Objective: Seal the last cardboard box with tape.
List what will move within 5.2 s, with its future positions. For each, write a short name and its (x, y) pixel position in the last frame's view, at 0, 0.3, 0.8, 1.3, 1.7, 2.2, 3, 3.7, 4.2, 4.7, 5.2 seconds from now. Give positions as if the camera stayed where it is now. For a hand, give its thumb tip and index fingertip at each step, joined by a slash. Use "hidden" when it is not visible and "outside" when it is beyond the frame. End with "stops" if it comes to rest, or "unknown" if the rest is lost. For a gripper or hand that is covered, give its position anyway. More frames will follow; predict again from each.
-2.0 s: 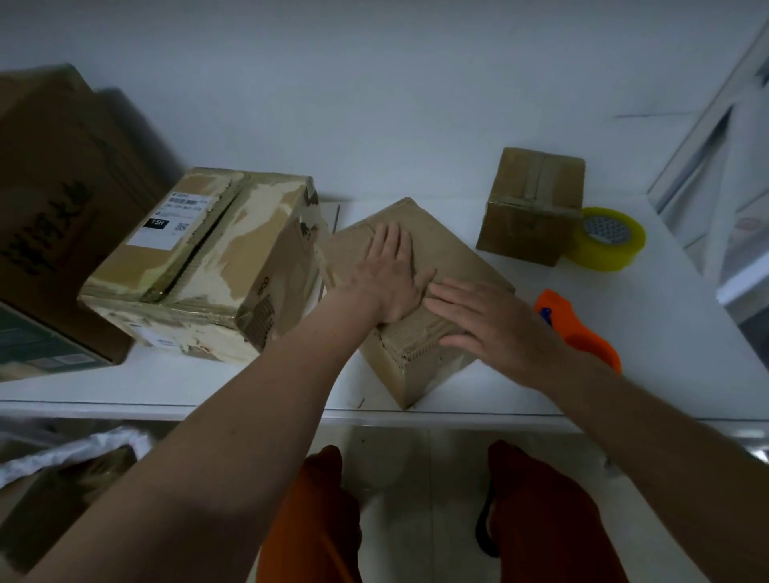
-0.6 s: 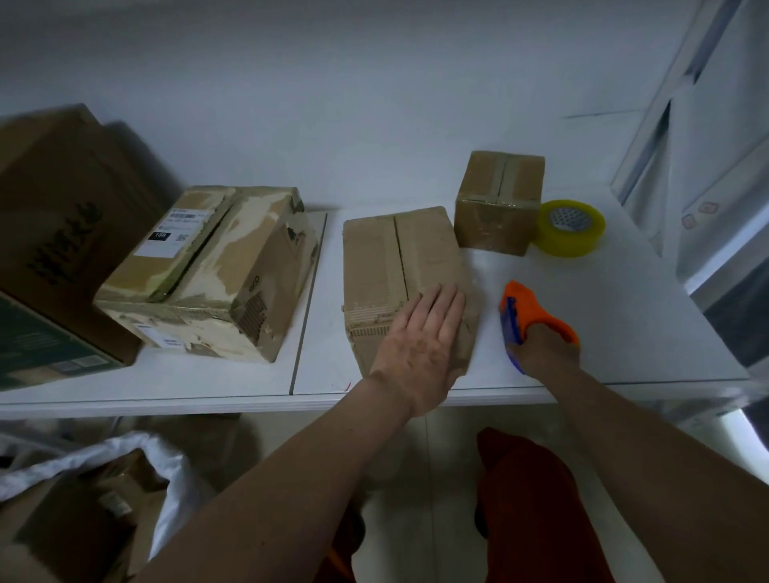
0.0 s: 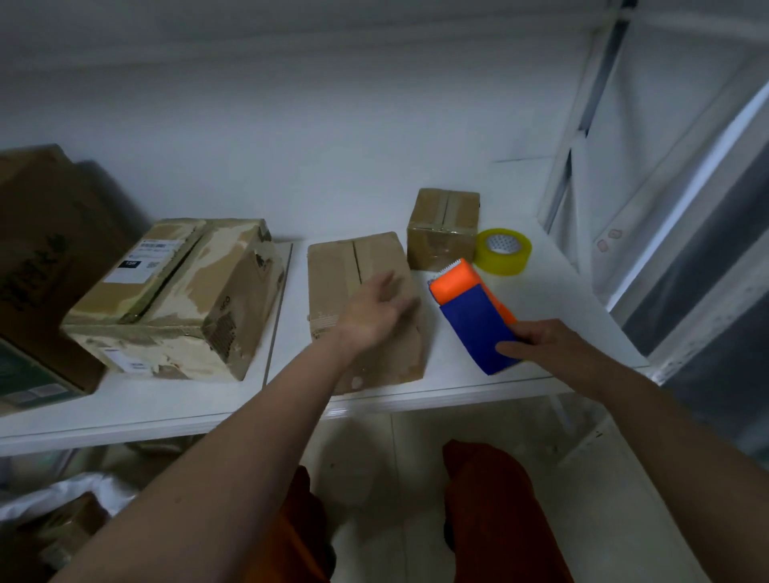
orange and blue tape dispenser: (476, 316) (462, 341) (452, 368) (422, 368) (388, 367) (390, 359) (367, 314) (371, 314) (370, 314) (374, 312) (385, 317)
left hand: (415, 290)/(396, 268) (400, 266)/(420, 285) (381, 304)/(405, 310) (363, 325)/(360, 331) (326, 341)/(327, 340) (305, 336)/(307, 339) (299, 331)/(306, 329) (313, 342)/(313, 324) (305, 346)/(314, 323) (324, 331)/(321, 315) (327, 334)/(323, 315)
right hand: (498, 348)/(485, 335) (495, 364)/(478, 361) (460, 393)/(447, 379) (425, 367)/(427, 373) (389, 360)/(400, 366) (387, 355)/(403, 361) (348, 316)/(386, 303) (353, 316)/(391, 306) (355, 317)/(391, 309) (351, 313)/(394, 306) (365, 324)/(399, 315)

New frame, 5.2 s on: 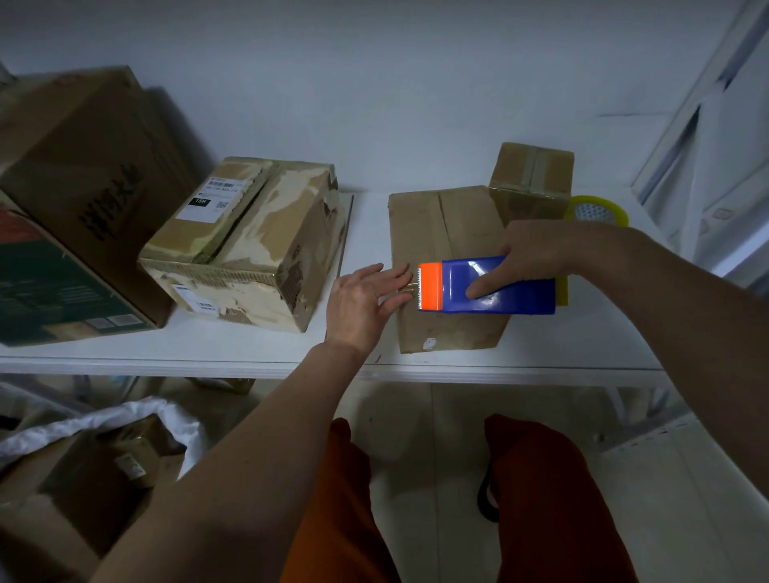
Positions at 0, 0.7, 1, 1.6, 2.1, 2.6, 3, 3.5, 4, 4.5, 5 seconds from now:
plain medium brown cardboard box: (448, 267) (450, 263) (447, 261) (444, 260) (442, 255) (437, 254) stops
orange and blue tape dispenser: (490, 286) (529, 276) (524, 278) (572, 271) (568, 267) (560, 269) (585, 263) (581, 268) (602, 264) (629, 264) (591, 269)
left hand: (409, 296)/(404, 275) (432, 289)/(434, 271) (426, 295)/(427, 271) (424, 298)/(426, 271) (470, 278)/(462, 256) (457, 278)/(450, 252) (459, 278)/(452, 252) (487, 270)/(476, 240) (487, 275)/(474, 243) (489, 272)/(471, 233) (488, 275)/(474, 241)
right hand: (464, 291)/(497, 284) (495, 279)/(539, 275) (485, 275)/(535, 277) (531, 263)/(583, 271) (530, 261)/(573, 265) (532, 271)/(576, 270) (550, 258)/(604, 264) (552, 265)/(593, 266) (566, 271)/(613, 270) (588, 275)/(634, 264) (553, 269)/(585, 244)

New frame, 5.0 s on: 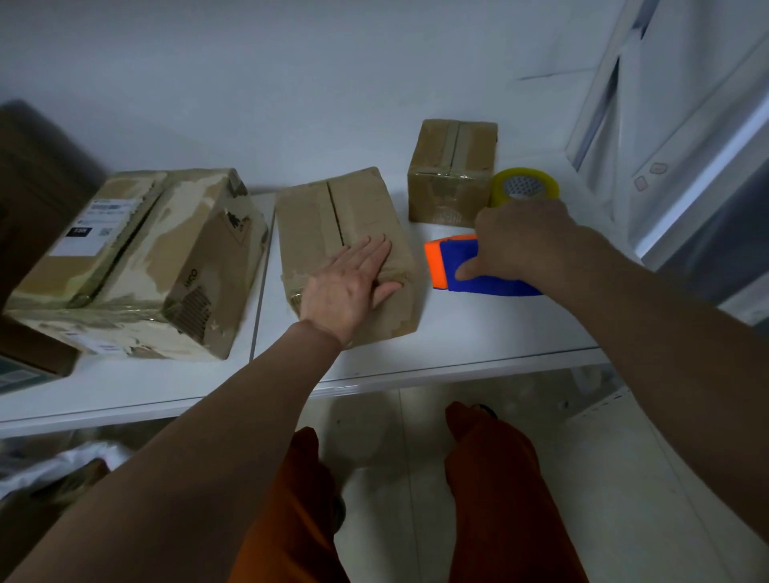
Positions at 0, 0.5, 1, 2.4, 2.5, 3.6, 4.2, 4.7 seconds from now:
plain medium brown cardboard box: (346, 254) (345, 251) (345, 250) (342, 256) (340, 257) (332, 249) (330, 265) (344, 292)
orange and blue tape dispenser: (490, 267) (508, 275) (490, 291) (494, 299) stops
left hand: (396, 279)/(380, 242) (396, 278)/(380, 242) (400, 284)/(379, 242) (339, 286)/(326, 249) (334, 288)/(327, 252) (297, 253)/(315, 253) (390, 262)/(349, 234) (355, 332)/(357, 273)
right hand: (455, 268)/(488, 236) (484, 274)/(510, 271) (475, 276)/(488, 281) (341, 291)/(345, 263) (359, 284)/(357, 261) (386, 224)/(382, 214) (405, 242)/(409, 224) (391, 247)/(400, 225)

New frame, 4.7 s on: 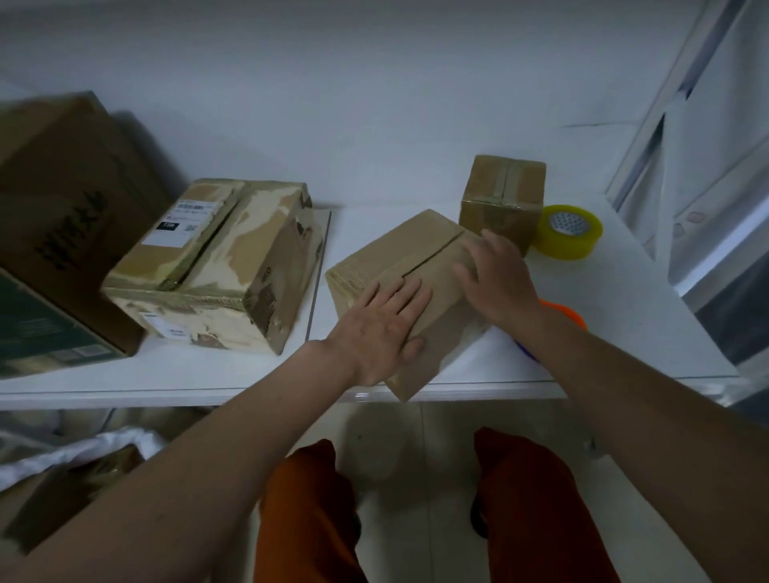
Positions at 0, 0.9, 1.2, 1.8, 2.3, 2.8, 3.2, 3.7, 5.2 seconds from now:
plain medium brown cardboard box: (412, 298) (403, 299) (395, 294) (416, 293) (416, 289) (412, 287) (414, 286) stops
orange and blue tape dispenser: (553, 326) (553, 326) (553, 326) (553, 326) (536, 317) (537, 328) (535, 314) (525, 321) (455, 332)
left hand: (424, 334)/(429, 281) (493, 317)/(450, 289) (470, 326)/(447, 294) (364, 329)/(392, 280) (487, 343)/(486, 277) (483, 353)/(483, 280) (496, 350)/(485, 278) (466, 277)/(475, 254) (334, 304)/(340, 305)
right hand: (459, 261)/(467, 243) (490, 267)/(487, 267) (463, 261)/(462, 240) (473, 304)/(474, 305) (518, 323)/(533, 326) (514, 345)/(526, 327) (540, 345)/(555, 352) (559, 366)/(553, 358) (429, 333)/(462, 337)

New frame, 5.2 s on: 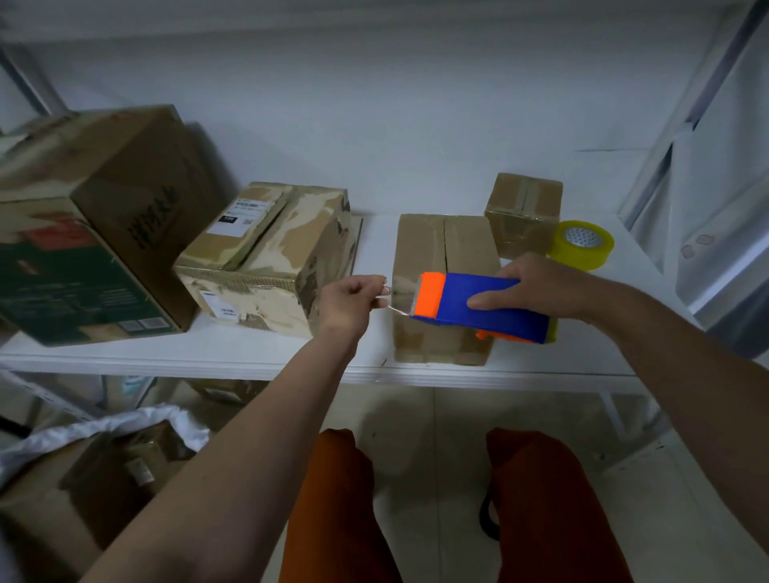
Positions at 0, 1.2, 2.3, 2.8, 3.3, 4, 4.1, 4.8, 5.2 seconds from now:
orange and blue tape dispenser: (483, 307) (460, 276) (464, 279) (473, 276) (491, 271) (514, 274) (515, 275) (563, 276) (562, 275)
left hand: (380, 283)/(385, 284) (383, 303)/(374, 325) (404, 295)/(403, 285) (412, 291)/(415, 270) (411, 293)/(414, 274) (435, 311)/(436, 275) (442, 322)/(432, 278) (457, 315)/(437, 275) (469, 322)/(459, 277)
right hand: (464, 301)/(489, 311) (437, 288)/(477, 283) (444, 296)/(477, 289) (449, 291)/(489, 286) (466, 290)/(505, 284) (478, 290)/(515, 285) (480, 293)/(515, 287) (517, 292)/(549, 289) (516, 291)/(550, 289)

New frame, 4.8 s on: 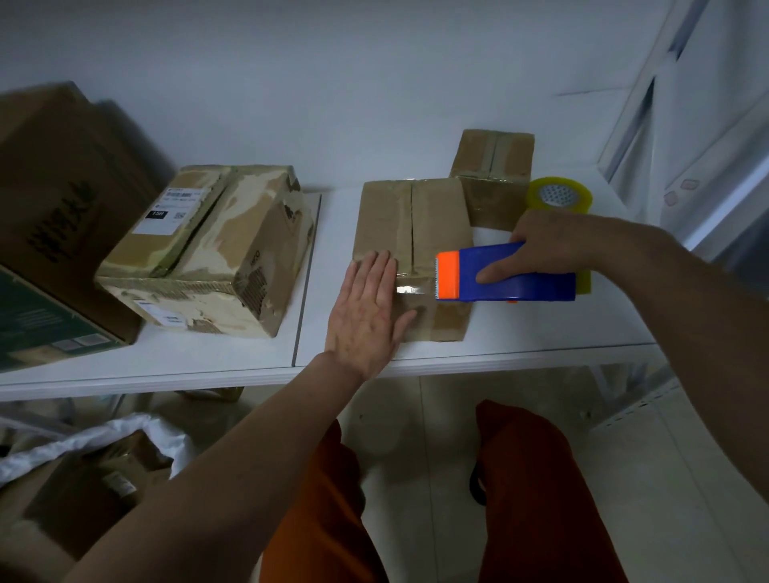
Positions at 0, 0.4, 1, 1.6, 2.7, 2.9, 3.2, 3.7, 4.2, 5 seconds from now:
plain medium brown cardboard box: (412, 256) (412, 253) (416, 254) (422, 252) (434, 248) (432, 248) (431, 249) (427, 248) stops
orange and blue tape dispenser: (511, 273) (507, 273) (555, 269) (560, 274) (595, 277) (586, 278) (561, 280) (565, 293) (532, 289) (538, 282)
left hand: (413, 306)/(390, 262) (428, 313)/(415, 261) (439, 314)/(416, 260) (465, 302)/(463, 258) (473, 273)/(468, 248) (470, 277)/(467, 250) (471, 281)/(468, 251) (465, 282)/(467, 248) (463, 287)/(464, 247) (451, 291)/(464, 244)
right hand: (475, 279)/(512, 270) (473, 278)/(513, 271) (521, 275)/(565, 270) (527, 276)/(573, 279) (549, 280)/(598, 273) (538, 281)/(591, 265) (522, 282)/(562, 263) (541, 287)/(574, 285) (518, 306)/(527, 303) (480, 240)/(470, 227)

